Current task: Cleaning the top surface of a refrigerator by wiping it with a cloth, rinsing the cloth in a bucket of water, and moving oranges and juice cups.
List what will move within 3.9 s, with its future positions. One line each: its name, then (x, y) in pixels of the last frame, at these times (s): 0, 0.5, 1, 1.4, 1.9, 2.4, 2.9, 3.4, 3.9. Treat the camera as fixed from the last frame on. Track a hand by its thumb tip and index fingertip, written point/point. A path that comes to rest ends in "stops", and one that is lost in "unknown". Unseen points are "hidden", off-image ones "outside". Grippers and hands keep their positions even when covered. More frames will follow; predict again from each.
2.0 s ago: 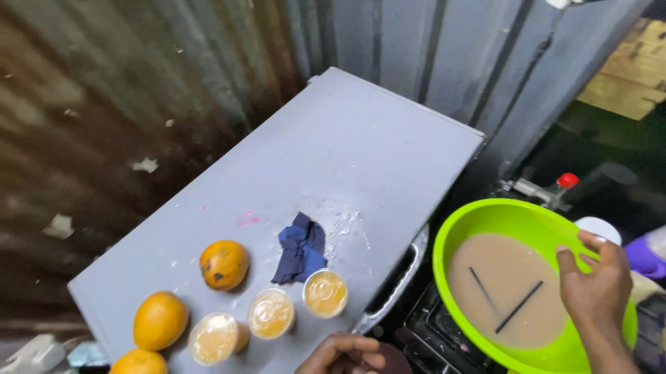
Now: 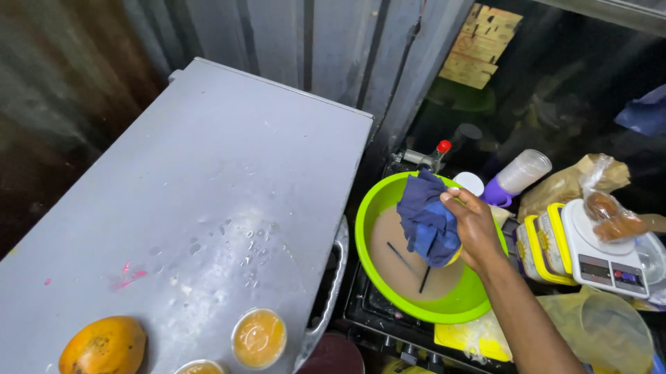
dark blue cloth: (428, 218) (437, 220) (389, 235) (404, 240) (405, 249) (438, 243) (446, 245) (434, 238) (436, 236)
right hand: (444, 196)/(443, 193) (445, 224)/(444, 204) (412, 254)/(400, 243) (408, 243)/(414, 222) (416, 241)/(412, 232) (437, 236)/(441, 229) (437, 226)/(437, 230) (434, 235)/(436, 225) (437, 233)/(440, 222)

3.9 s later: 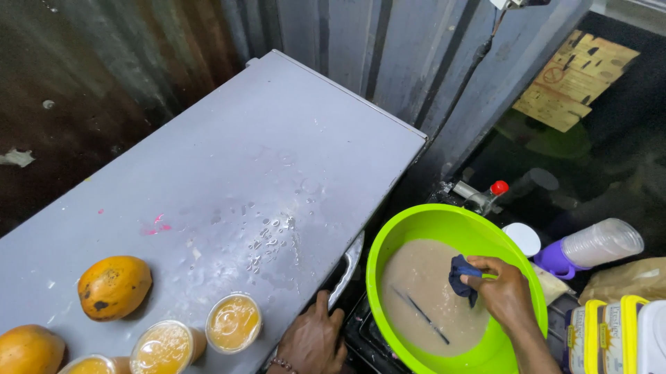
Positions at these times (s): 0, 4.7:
dark blue cloth: (464, 278) (333, 97)
right hand: (464, 275)/(472, 265) (304, 94)/(316, 82)

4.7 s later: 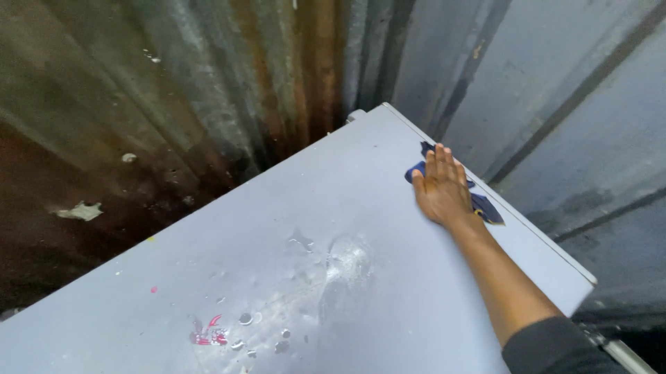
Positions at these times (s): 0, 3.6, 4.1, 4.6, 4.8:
dark blue cloth: (450, 182) (320, 361) (384, 285) (194, 280) (185, 303)
orange mango with black spots: hidden outside outside (58, 366) outside
right hand: (414, 173)/(430, 156) outside/(286, 353) (348, 293)/(346, 255) (165, 301)/(158, 280) (167, 321)/(153, 303)

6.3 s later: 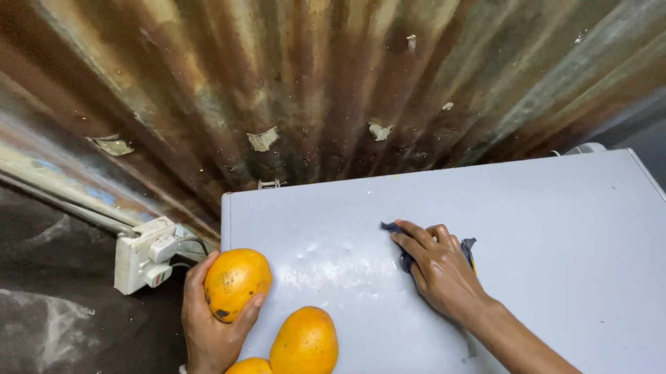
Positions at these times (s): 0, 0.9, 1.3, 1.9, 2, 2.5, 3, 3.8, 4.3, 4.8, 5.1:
dark blue cloth: (427, 251) (428, 240) (425, 236) (467, 195) (426, 184) (416, 189) (246, 212) (285, 265) (504, 270) (564, 330) outside
orange mango with black spots: (237, 284) (237, 287) (235, 287) (236, 286) (238, 284) (245, 282) (207, 279) (194, 347) (205, 310) (419, 235) (516, 252)
left hand: (258, 295)/(213, 256) (261, 297)/(214, 255) (260, 295)/(213, 255) (262, 294)/(214, 253) (263, 292)/(215, 252) (265, 293)/(220, 253) (172, 285)/(190, 255) (140, 364)/(199, 327) (200, 323)/(186, 282) (455, 276)/(420, 204) (536, 294)/(532, 232)
right hand: (421, 261)/(394, 235) (416, 265)/(397, 233) (413, 268)/(394, 230) (453, 212)/(447, 178) (408, 206)/(400, 171) (407, 206)/(413, 175) (253, 238)/(238, 200) (304, 285)/(279, 249) (493, 287)/(492, 246) (518, 332)/(529, 292) outside/(628, 337)

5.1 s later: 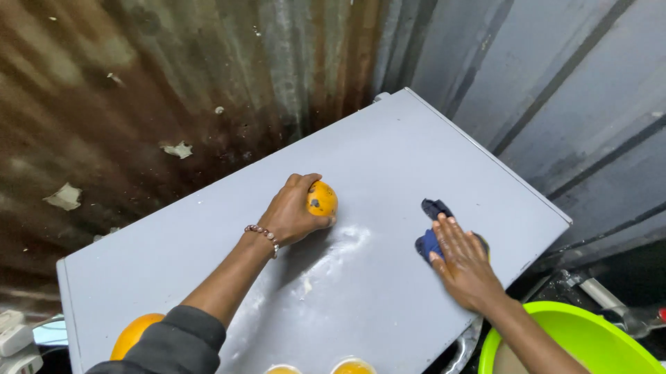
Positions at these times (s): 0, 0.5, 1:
dark blue cloth: (441, 235) (460, 222) (468, 242)
orange mango with black spots: (319, 199) (325, 207) (334, 209)
yellow-orange mango: (135, 335) (135, 335) (151, 350)
left hand: (328, 223)/(315, 180) (328, 227)/(306, 185) (149, 370)/(113, 318)
right hand: (429, 257)/(432, 224) (444, 238)/(453, 213) (364, 232)/(364, 198)

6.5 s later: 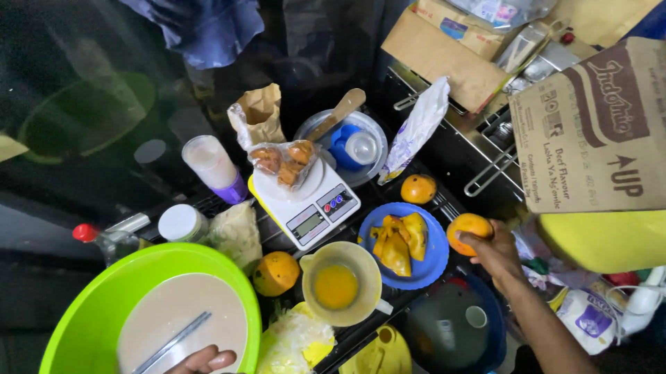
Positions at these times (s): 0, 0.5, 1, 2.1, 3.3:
reddish-orange mango: (469, 233) (462, 221) hidden hidden hidden
right hand: (457, 233)/(474, 224) (460, 218)/(472, 208) unknown

